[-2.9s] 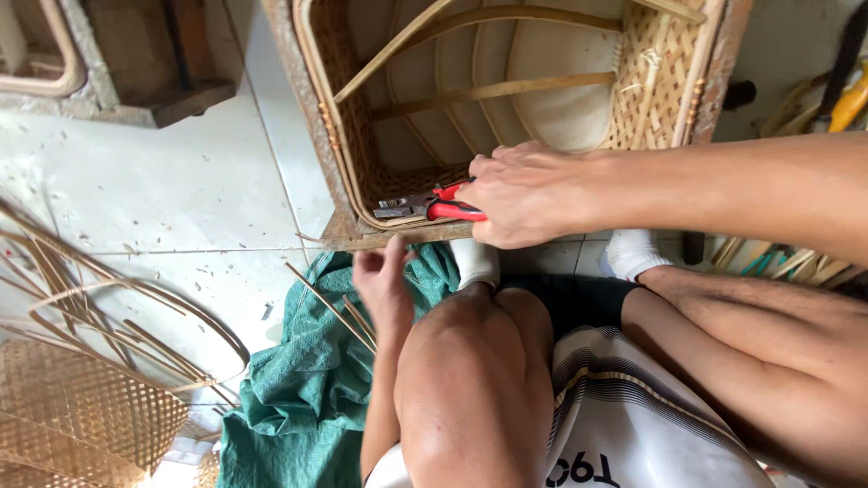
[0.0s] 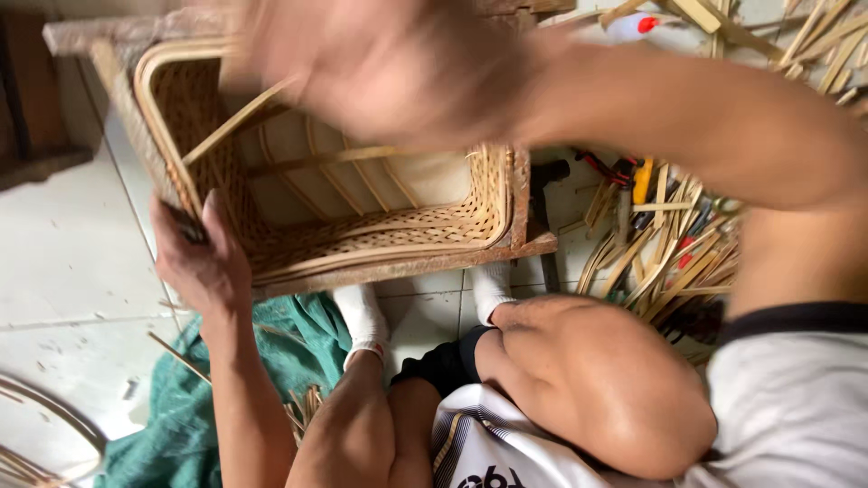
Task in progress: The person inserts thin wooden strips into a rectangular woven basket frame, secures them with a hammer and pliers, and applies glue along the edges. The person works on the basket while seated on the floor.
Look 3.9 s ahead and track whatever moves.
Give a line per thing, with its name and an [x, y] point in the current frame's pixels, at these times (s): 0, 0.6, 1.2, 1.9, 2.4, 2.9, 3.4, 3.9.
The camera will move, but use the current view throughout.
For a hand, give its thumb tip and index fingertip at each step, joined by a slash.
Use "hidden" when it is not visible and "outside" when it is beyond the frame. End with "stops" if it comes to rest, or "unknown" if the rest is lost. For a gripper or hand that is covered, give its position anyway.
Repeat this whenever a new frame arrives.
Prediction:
thin bamboo strip: hidden [341, 156] [368, 148] [347, 154] [345, 119] stops
thin bamboo strip: hidden hidden hidden hidden hidden hidden [334, 183] [358, 171]
left hand: [210, 203]/[166, 188] [210, 216]/[157, 205] [211, 199]/[187, 165] [214, 214]/[141, 207] [212, 227]/[154, 198] [218, 246]/[174, 226] [227, 238]/[175, 224] [215, 217]/[178, 197]
right hand: [265, 73]/[207, 12] [234, 173]/[195, 153] [252, 171]/[225, 161] [286, 127]/[274, 100] unknown

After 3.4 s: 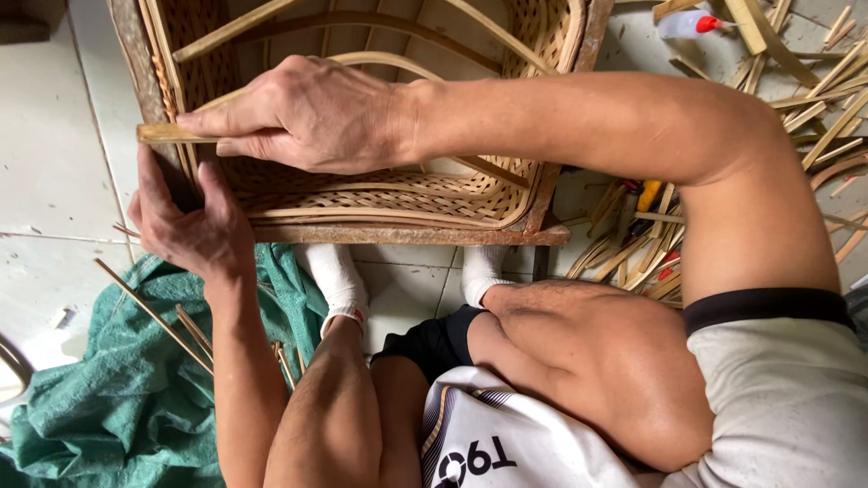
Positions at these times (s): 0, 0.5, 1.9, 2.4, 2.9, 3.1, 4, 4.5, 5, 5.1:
red-handled pliers: [618, 162] [618, 162] [618, 162] [609, 152] [378, 176] [192, 169] [123, 146] [171, 225] stops
thin bamboo strip: [353, 133] [378, 124] [360, 120] stops
left hand: [208, 172]/[147, 143] [199, 144]/[158, 112] [172, 189]/[148, 179] [178, 180]/[173, 160] [203, 165]/[179, 119] [210, 165]/[188, 118] [215, 179]/[189, 122] [226, 203]/[194, 154] stops
right hand: [232, 159]/[179, 125] [251, 139]/[214, 117] [543, 238]/[538, 218] [611, 176]/[629, 155] [483, 212]/[453, 173] [344, 173]/[359, 149] [303, 149]/[318, 142] [323, 236]/[353, 226] [307, 242]/[325, 220] [306, 242]/[325, 219]

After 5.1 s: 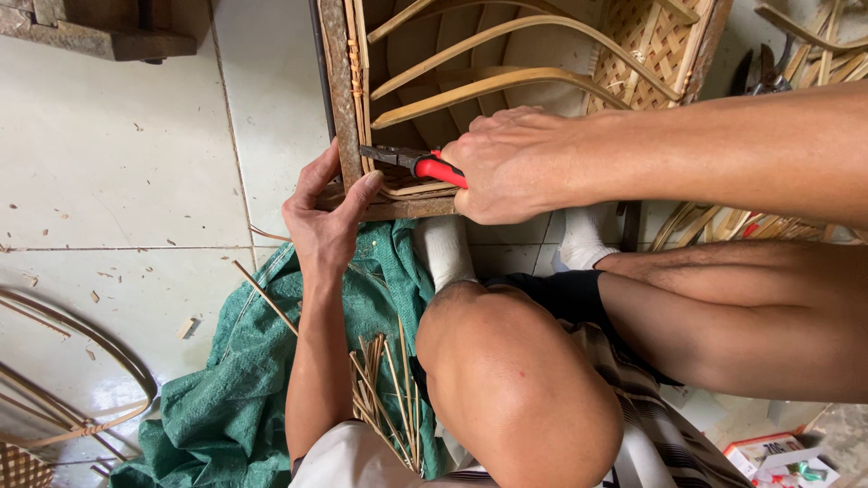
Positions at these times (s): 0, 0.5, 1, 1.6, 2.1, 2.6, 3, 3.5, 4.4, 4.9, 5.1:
red-handled pliers: [423, 164] [506, 106] [420, 70] [429, 66] [787, 72] [685, 40] [699, 111] [657, 161] [712, 100] stops
dark hammer: [631, 224] [631, 224] [631, 224] [631, 224] [631, 224] [631, 224] [631, 224] [631, 224] [598, 173] [665, 216] [635, 225]
left hand: [374, 179]/[343, 140] [358, 117]/[325, 72] [364, 113]/[331, 67] [357, 113]/[329, 64] outside outside outside [513, 221]/[531, 168] [506, 212]/[562, 190] [520, 209]/[580, 187] [522, 209]/[578, 186]
right hand: [473, 197]/[478, 178] [550, 153]/[561, 145] [473, 100]/[493, 101] [495, 85]/[505, 85] [753, 133]/[734, 116] [670, 95]/[655, 107] [675, 162]/[707, 153] [647, 194]/[695, 152] [599, 193]/[619, 177] [673, 228]/[674, 223] [662, 253]/[659, 244]

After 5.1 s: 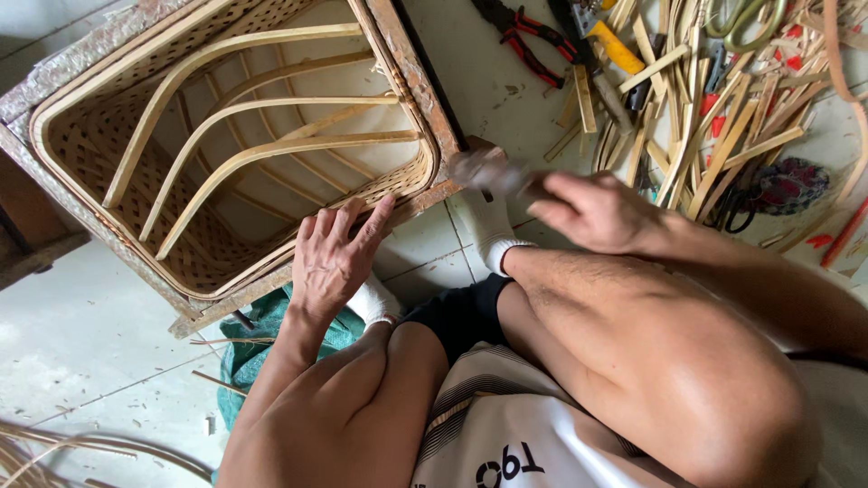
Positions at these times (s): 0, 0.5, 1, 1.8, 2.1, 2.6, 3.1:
dark hammer: [529, 186] [497, 172] [499, 149] [490, 122] [504, 118] outside [508, 45]
left hand: [368, 234]/[390, 194] [382, 230]/[370, 186] [360, 242]/[342, 215] [357, 247]/[345, 217] [366, 256]/[339, 206] [270, 26]/outside [270, 33]/[196, 1]
right hand: [545, 210]/[541, 202] [516, 193]/[509, 178] [514, 171]/[510, 160] [503, 143]/[501, 126] [510, 133]/[513, 128] outside [504, 67]/[509, 48]

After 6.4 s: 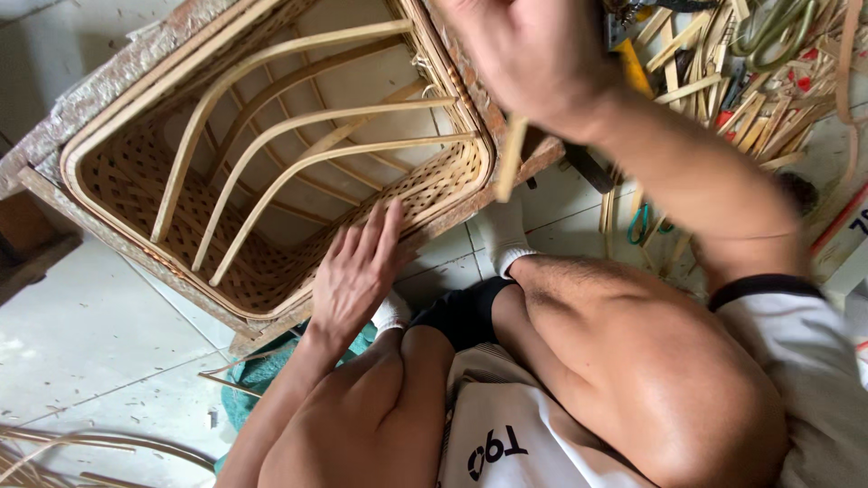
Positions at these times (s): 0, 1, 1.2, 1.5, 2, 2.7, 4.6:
thin bamboo strip: [515, 129] [575, 67] [586, 55] stops
thin bamboo strip: hidden hidden [644, 98] [592, 94] [491, 102] [450, 86] [407, 70]
left hand: [398, 252]/[389, 201] [402, 263]/[399, 220] [400, 263]/[400, 218] [399, 238]/[400, 204] [416, 245]/[405, 217] [404, 255]/[402, 214] [285, 91]/[209, 17]

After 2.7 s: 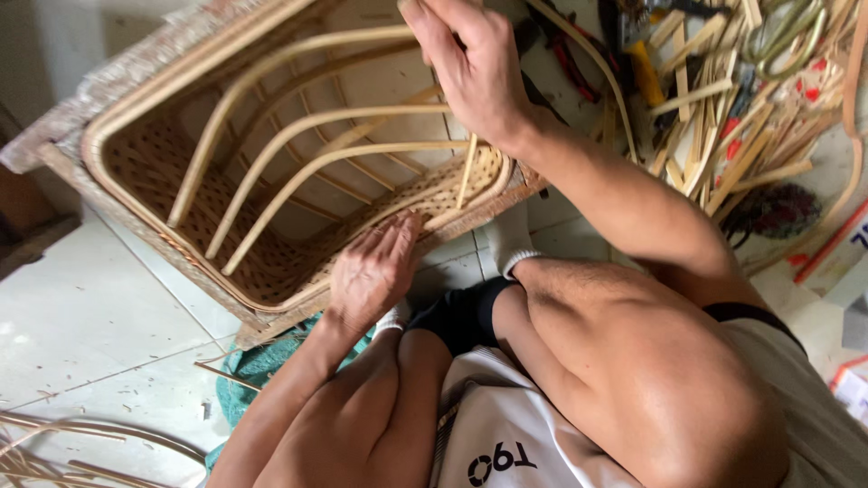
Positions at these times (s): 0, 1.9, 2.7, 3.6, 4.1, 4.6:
thin bamboo strip: [468, 88] [435, 75] stops
thin bamboo strip: hidden [477, 78] [394, 106] [383, 136] [374, 116] [374, 116]
left hand: [411, 253]/[411, 212] [305, 85]/[239, 9] [391, 276]/[377, 229] [263, 40]/[292, 8] [242, 87]/[176, 71] [257, 105]/[155, 28]
right hand: [417, 13]/[401, 3] outside [346, 63]/[336, 14] [312, 92]/[300, 55] unknown

